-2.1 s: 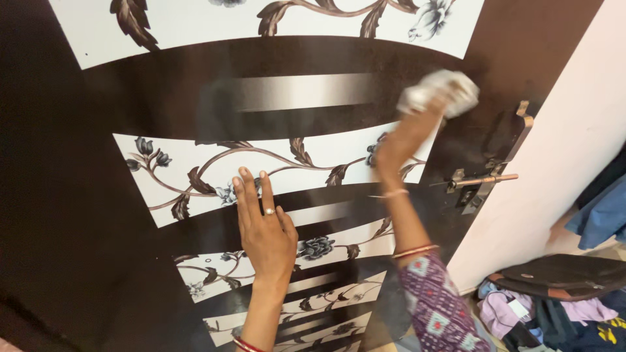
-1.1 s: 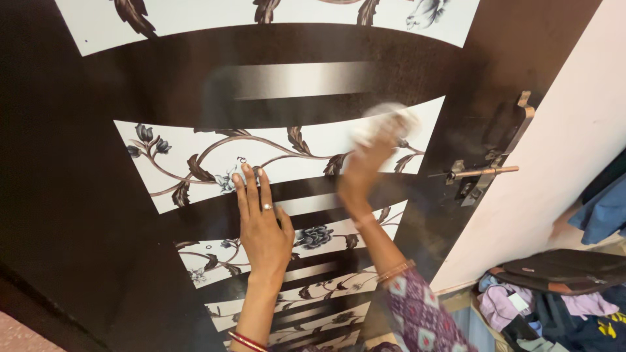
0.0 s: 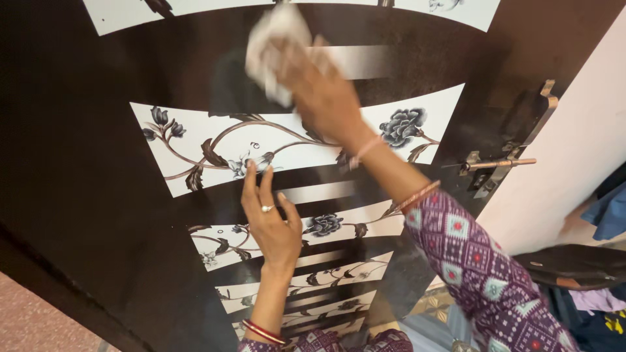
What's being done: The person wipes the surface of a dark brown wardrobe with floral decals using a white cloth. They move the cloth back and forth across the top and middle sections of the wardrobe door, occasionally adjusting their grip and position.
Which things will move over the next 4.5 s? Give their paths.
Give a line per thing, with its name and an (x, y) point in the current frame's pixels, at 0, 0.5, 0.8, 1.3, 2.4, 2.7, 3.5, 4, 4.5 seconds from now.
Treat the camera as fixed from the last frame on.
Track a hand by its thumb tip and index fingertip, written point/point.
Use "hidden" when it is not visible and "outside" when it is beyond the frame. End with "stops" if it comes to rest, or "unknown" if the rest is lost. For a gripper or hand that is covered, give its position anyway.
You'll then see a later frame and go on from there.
white cloth: (277, 51) (319, 212) (373, 42) (340, 211) (382, 144) (456, 43) (486, 103) (501, 134) hidden
left hand: (279, 194)/(267, 167) (289, 196)/(278, 164) (313, 193)/(304, 159) (319, 193)/(308, 157) (323, 192)/(307, 153) (329, 185)/(314, 148) (361, 169)/(341, 129) stops
right hand: (302, 94)/(272, 65) (335, 225)/(309, 215) (379, 87)/(365, 53) (345, 228)/(330, 211) (384, 166)/(375, 138) (420, 85)/(448, 42) unknown

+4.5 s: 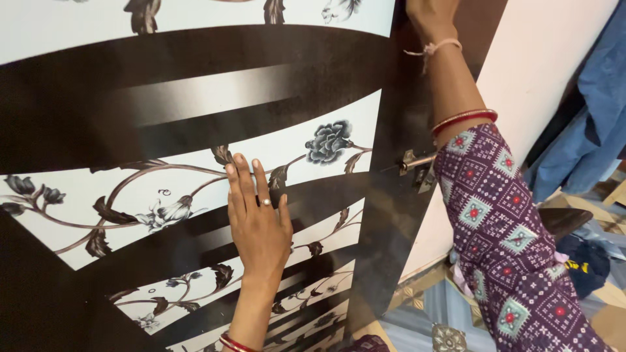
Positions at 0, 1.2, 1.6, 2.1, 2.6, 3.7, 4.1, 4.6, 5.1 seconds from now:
white cloth: hidden (432, 118) (419, 144) (387, 183) (414, 172) (346, 257) (315, 152) (337, 269) (278, 123)
left hand: (284, 197)/(253, 161) (284, 198)/(253, 158) (283, 200)/(253, 159) (280, 200)/(249, 160) (282, 199)/(252, 159) (277, 203)/(249, 161) (273, 203)/(247, 159) (260, 207)/(247, 161) (226, 234)/(200, 197)

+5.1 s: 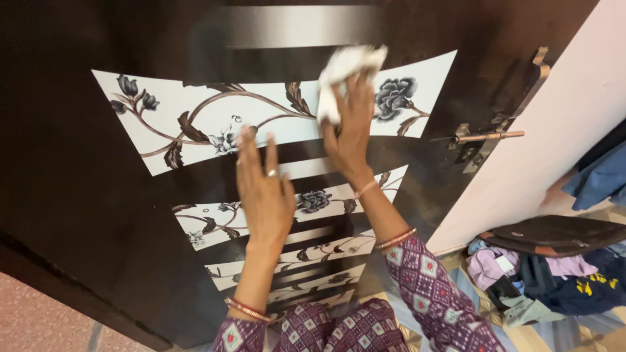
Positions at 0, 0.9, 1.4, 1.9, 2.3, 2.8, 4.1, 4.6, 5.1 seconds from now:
white cloth: (347, 76) (339, 83) (298, 240) (253, 87) (272, 242) (194, 86) (180, 162) (282, 44) outside
left hand: (283, 173)/(269, 133) (254, 191)/(243, 150) (245, 199)/(239, 154) (227, 204)/(211, 161) (206, 218)/(185, 184) (202, 222)/(171, 189) (239, 216)/(223, 181) (244, 182)/(225, 136) (239, 184)/(224, 140)
right hand: (325, 121)/(334, 90) (321, 125)/(324, 95) (311, 246)/(288, 238) (263, 134)/(243, 100) (289, 248)/(267, 241) (212, 124)/(179, 107) (211, 167)/(163, 162) unknown

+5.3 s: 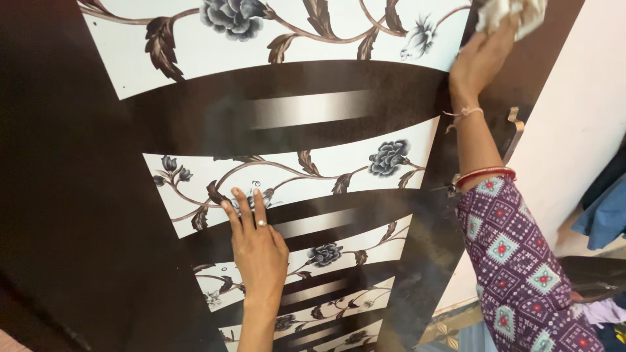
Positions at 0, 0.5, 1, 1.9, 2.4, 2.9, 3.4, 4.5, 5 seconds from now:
white cloth: (512, 14) (171, 26) (416, 30) (261, 57) (251, 242) (292, 81) (352, 99) (410, 80) (395, 86)
left hand: (266, 228)/(253, 192) (269, 234)/(255, 190) (262, 234)/(253, 192) (266, 233)/(258, 190) (228, 250)/(206, 225) (275, 232)/(252, 200) (272, 236)/(252, 203) (270, 234)/(250, 200) (326, 205)/(314, 166)
right hand: (478, 28)/(495, 7) (193, 56)/(163, 14) (408, 65)/(416, 36) (272, 84)/(251, 48) (266, 245)/(235, 246) (301, 111)/(286, 76) (363, 135)/(343, 114) (403, 116)/(401, 82) (382, 121)/(384, 89)

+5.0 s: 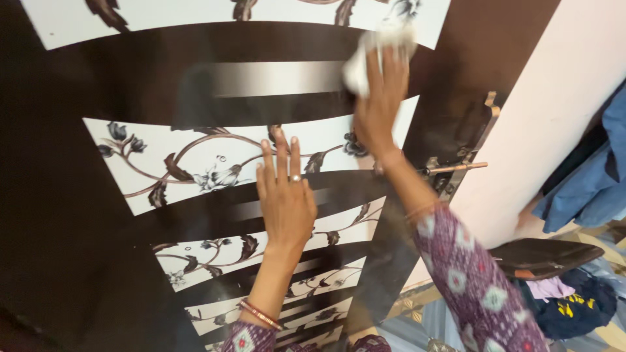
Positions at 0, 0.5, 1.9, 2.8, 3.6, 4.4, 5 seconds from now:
white cloth: (379, 57) hidden (488, 69) (459, 119) (404, 160) (435, 183) (391, 186)
left hand: (301, 185)/(288, 142) (302, 175)/(296, 133) (308, 175)/(298, 136) (302, 174)/(295, 136) stops

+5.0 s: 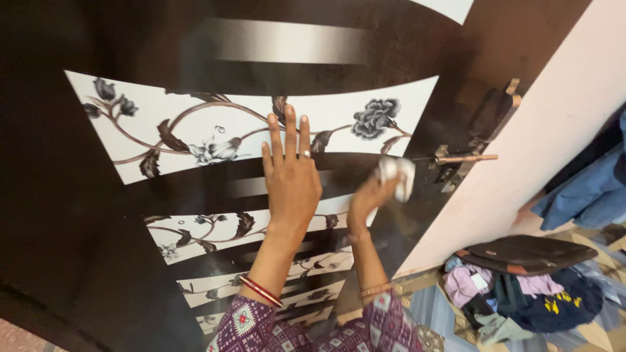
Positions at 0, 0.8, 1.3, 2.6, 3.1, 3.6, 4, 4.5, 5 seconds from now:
white cloth: (397, 176) (369, 206) (379, 127) (318, 229) (285, 156) (284, 179) (225, 175) (250, 139) (237, 253)
left hand: (305, 161)/(302, 116) (307, 161)/(303, 116) (307, 162)/(302, 117) (256, 211)/(239, 173) (240, 212)/(231, 171) (236, 212)/(223, 173) (205, 226)/(176, 193) (185, 236)/(146, 202) (170, 246)/(125, 210)
right hand: (376, 178)/(398, 172) (350, 199)/(371, 196) (353, 144)/(371, 121) (321, 250)/(306, 230) (285, 186)/(270, 165) (290, 207)/(273, 188) (239, 205)/(217, 184) (255, 177)/(237, 151) (251, 259)/(224, 253)

